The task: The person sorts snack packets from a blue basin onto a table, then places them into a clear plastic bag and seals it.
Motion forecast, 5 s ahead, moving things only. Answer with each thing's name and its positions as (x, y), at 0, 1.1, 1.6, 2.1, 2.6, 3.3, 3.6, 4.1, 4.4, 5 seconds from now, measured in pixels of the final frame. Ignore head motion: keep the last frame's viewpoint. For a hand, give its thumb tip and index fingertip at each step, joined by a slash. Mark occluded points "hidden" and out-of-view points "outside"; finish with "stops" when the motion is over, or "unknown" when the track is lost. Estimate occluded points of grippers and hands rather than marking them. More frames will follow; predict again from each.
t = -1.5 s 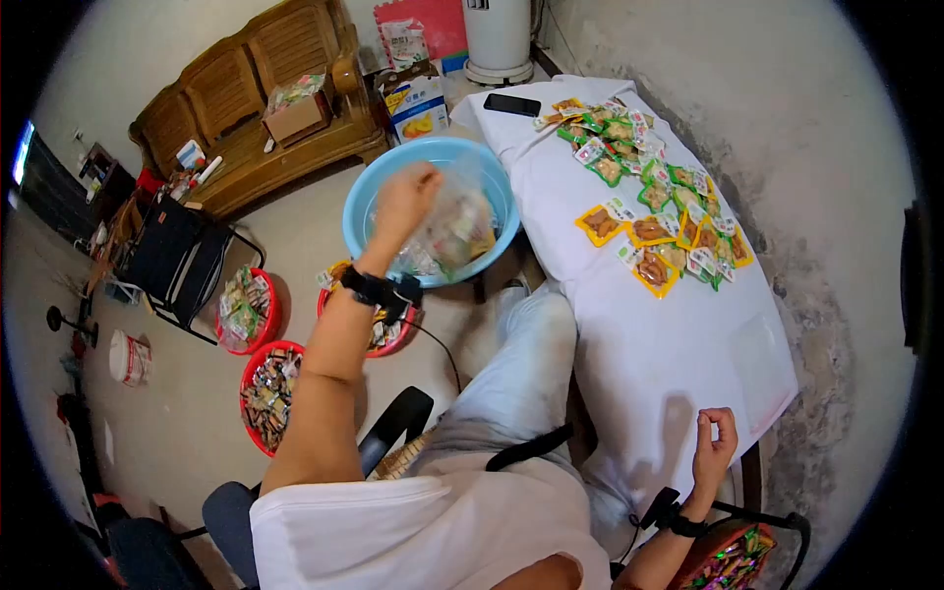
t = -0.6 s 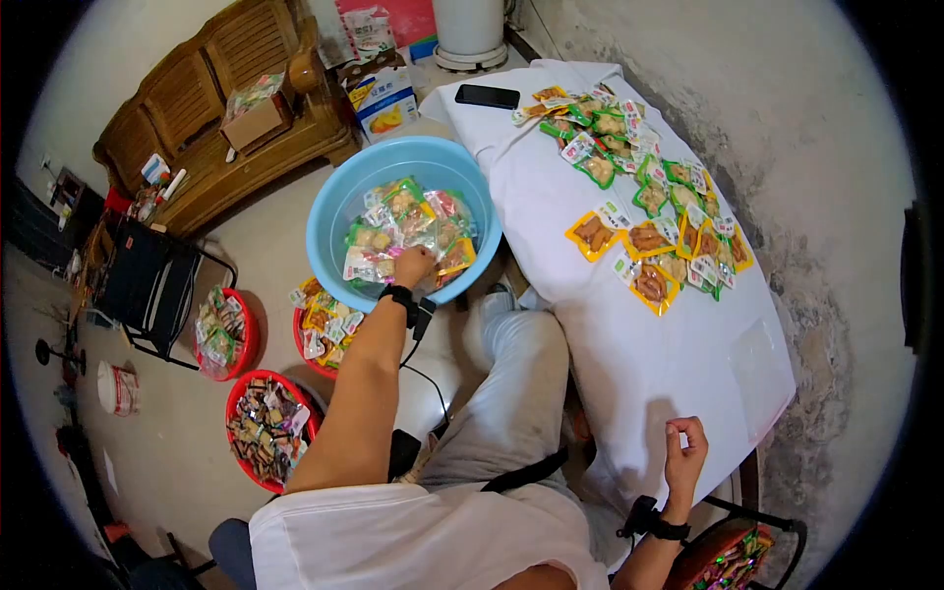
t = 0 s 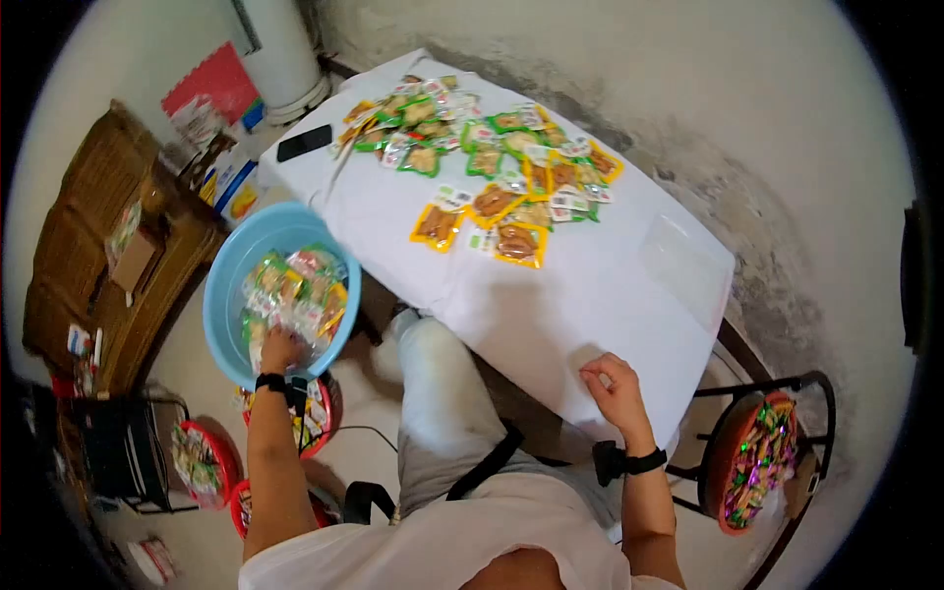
clear zip bag: (686, 268) (690, 269) (651, 309) (625, 338) (665, 343) (627, 336) (631, 333) (639, 316) (649, 310) (640, 313)
left hand: (299, 336)/(291, 330) (609, 358)/(616, 347) (618, 324)/(614, 311) (618, 296)/(623, 290) (596, 349)/(601, 345) (589, 353)/(596, 356) (583, 350)/(590, 354) (617, 363)/(626, 355) (648, 349)/(665, 313) (622, 347)/(638, 321)
right hand: (589, 368)/(591, 366) (690, 296)/(692, 300) (629, 356)/(631, 343) (643, 384)/(652, 367) (626, 367)/(631, 368) (611, 370)/(614, 371) (629, 366)/(631, 368) (638, 356)/(640, 356) (654, 360)/(656, 359) (639, 350)/(642, 351)

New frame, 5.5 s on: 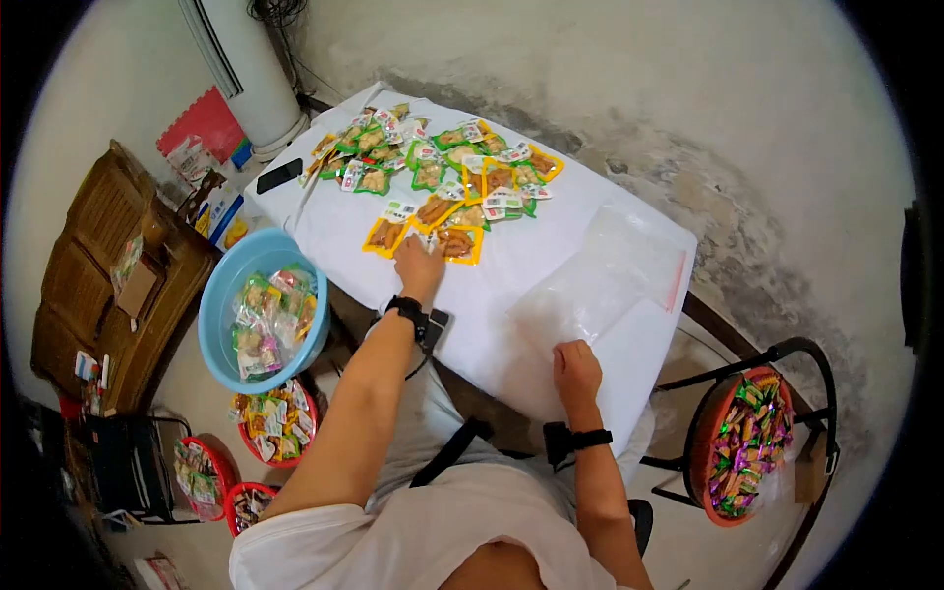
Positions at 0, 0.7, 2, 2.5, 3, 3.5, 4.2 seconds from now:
clear zip bag: (580, 304) (572, 307) (568, 315) (555, 313) (586, 318) (597, 335) (583, 338)
yellow snack packet: (454, 243) (480, 245) (503, 366) (547, 330) (588, 329) (598, 341) (591, 356)
left hand: (440, 247)/(419, 234) (460, 247)/(444, 235) (483, 370)/(491, 354) (525, 353)/(534, 327) (569, 334)/(578, 328) (579, 349)/(583, 326) (578, 348)/(587, 334)
right hand: (558, 347)/(561, 348) (555, 351)/(558, 350) (552, 351)/(556, 350) (542, 362)/(544, 358) (543, 361)/(544, 358) (568, 365)/(571, 360) (617, 302)/(616, 302)

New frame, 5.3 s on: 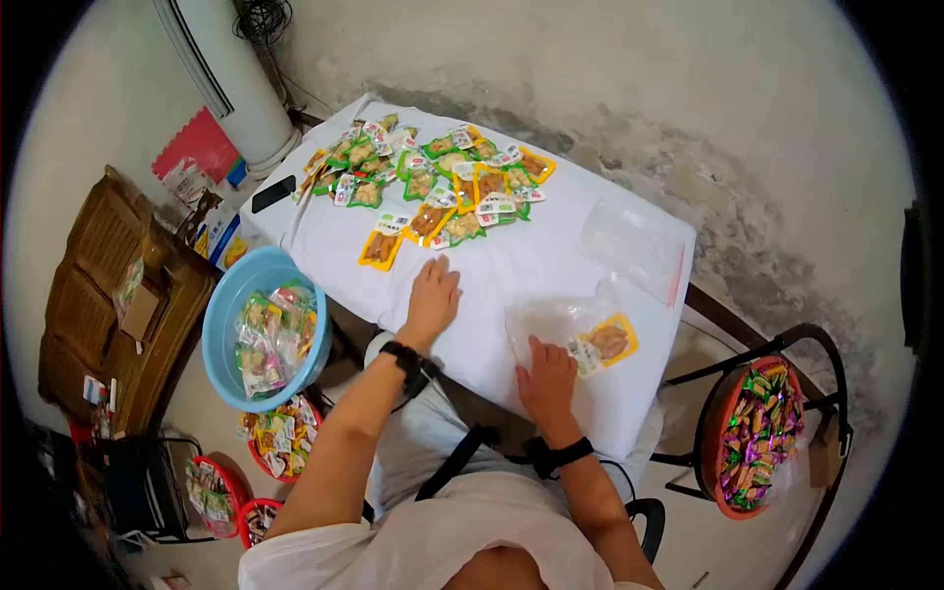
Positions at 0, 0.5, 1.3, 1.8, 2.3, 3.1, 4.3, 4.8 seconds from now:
clear zip bag: (565, 330) (572, 333) (574, 332) (588, 329) (597, 333) (587, 334) (552, 344) (553, 331)
green snack packet: (468, 226) (459, 272) (487, 387) (577, 340) (588, 321) (600, 315) (555, 303) (555, 303)
left hand: (458, 289)/(458, 273) (449, 282)/(453, 265) (464, 377)/(474, 371) (555, 347)/(562, 340) (568, 343)/(575, 321) (568, 348)/(583, 330) (501, 419)/(508, 388) (413, 233)/(406, 222)
right hand: (520, 367)/(534, 336) (541, 367)/(546, 353) (543, 366)/(545, 357) (552, 374)/(553, 358) (557, 375)/(559, 361) (558, 380)/(561, 362) (557, 390)/(559, 386) (552, 386)/(555, 369)

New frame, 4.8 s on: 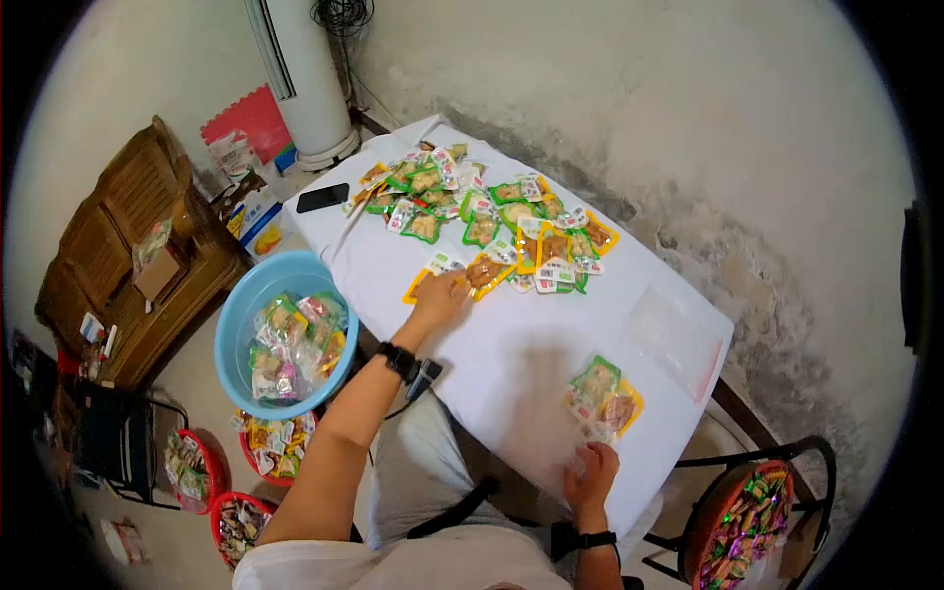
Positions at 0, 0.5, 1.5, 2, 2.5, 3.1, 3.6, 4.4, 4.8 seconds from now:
clear zip bag: (587, 413) (592, 411) (592, 413) (590, 418) (588, 426) (597, 428) (605, 427) (603, 422) (592, 428)
pink and white snack packet: hidden (466, 182) (460, 206) (503, 377) (513, 377) (524, 487) (591, 433) (611, 411) (613, 416)
left hand: (469, 286)/(463, 270) (463, 202)/(453, 193) (448, 210)/(449, 208) (468, 386)/(479, 372) (498, 382)/(491, 358) (498, 483)/(512, 469) (565, 442)/(576, 426) (582, 423)/(583, 387) (520, 458)/(528, 450)

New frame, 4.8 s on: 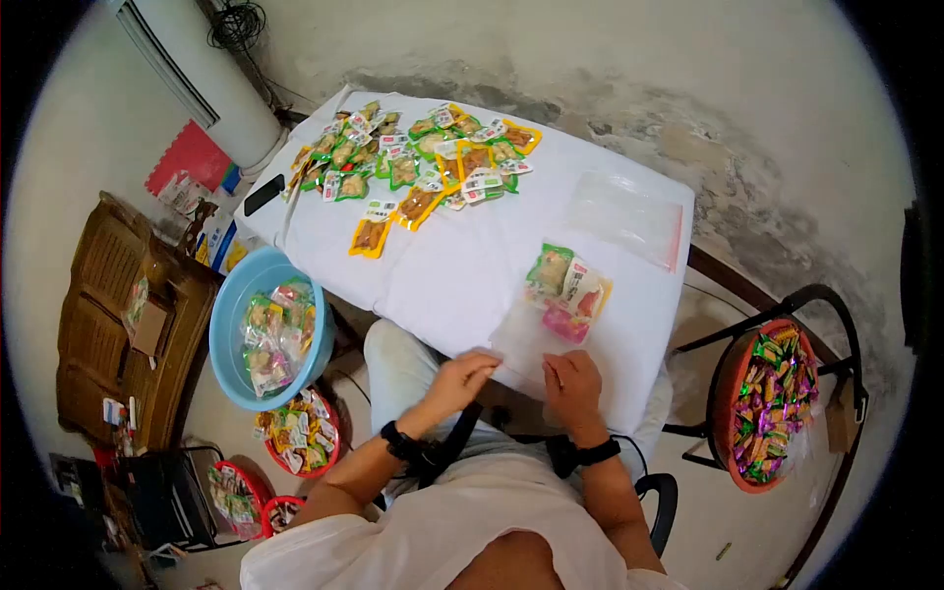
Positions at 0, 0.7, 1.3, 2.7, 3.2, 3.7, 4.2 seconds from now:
green snack packet: (403, 165) (398, 164) (399, 164) (448, 266) stops
yellow snack packet: (420, 201) (420, 201) (420, 201) (410, 202) (523, 356) (520, 421) (526, 356)
left hand: (490, 366)/(496, 356) (402, 178)/(385, 175) (391, 174)/(385, 173) (400, 210)/(401, 204) (483, 324)/(505, 316) (491, 336)/(499, 320) (501, 342)/(510, 333)
right hand: (547, 365)/(548, 357) (550, 359)/(549, 351) (533, 365)/(534, 351) (536, 371)/(540, 362) (550, 344)/(536, 327) (536, 409)/(529, 389) (535, 374)/(540, 350)

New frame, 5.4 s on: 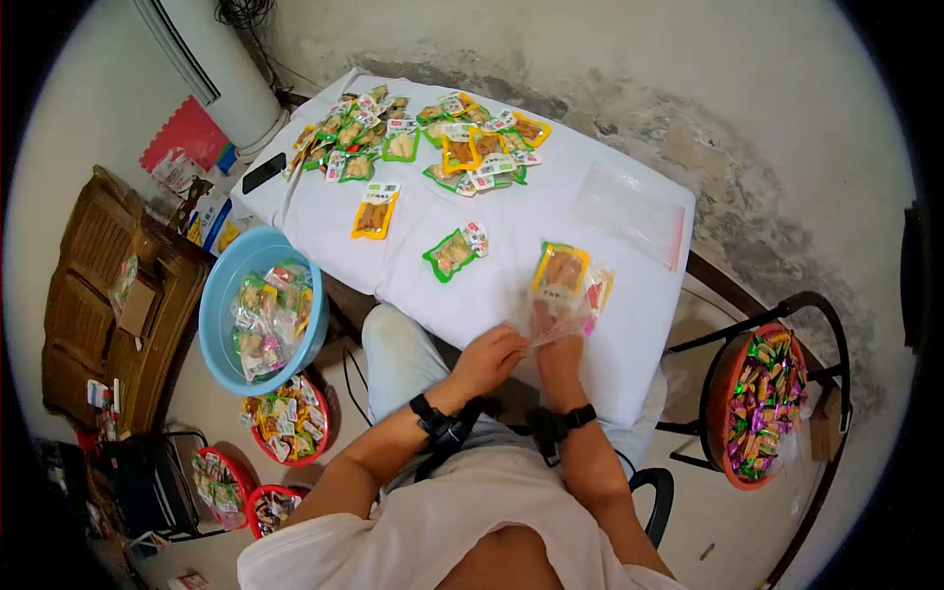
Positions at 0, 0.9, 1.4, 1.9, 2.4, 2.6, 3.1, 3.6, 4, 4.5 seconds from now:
green snack packet: (454, 252) (448, 233) (479, 309) (438, 195) stops
green packet with pale snack: (400, 142) (400, 142) (400, 142) (400, 142) (400, 142) (386, 157) (522, 371) (555, 414) (547, 362) (578, 311)
left hand: (518, 348)/(522, 338) (437, 248)/(436, 236) (465, 299)/(468, 298) (425, 175)/(419, 185) (389, 147)/(392, 147) (377, 150)/(376, 144) (491, 335)/(498, 330) (527, 344)/(543, 323) (541, 335)/(554, 327) (542, 347)/(554, 338)
right hand: (550, 310)/(554, 296) (547, 360)/(556, 339) (521, 368)/(543, 316) (541, 356)/(550, 326) (542, 352)/(546, 330) (540, 354)/(542, 333) (534, 391)/(536, 373) (570, 428)/(568, 432) (549, 377)/(542, 385) (554, 349)/(551, 346)

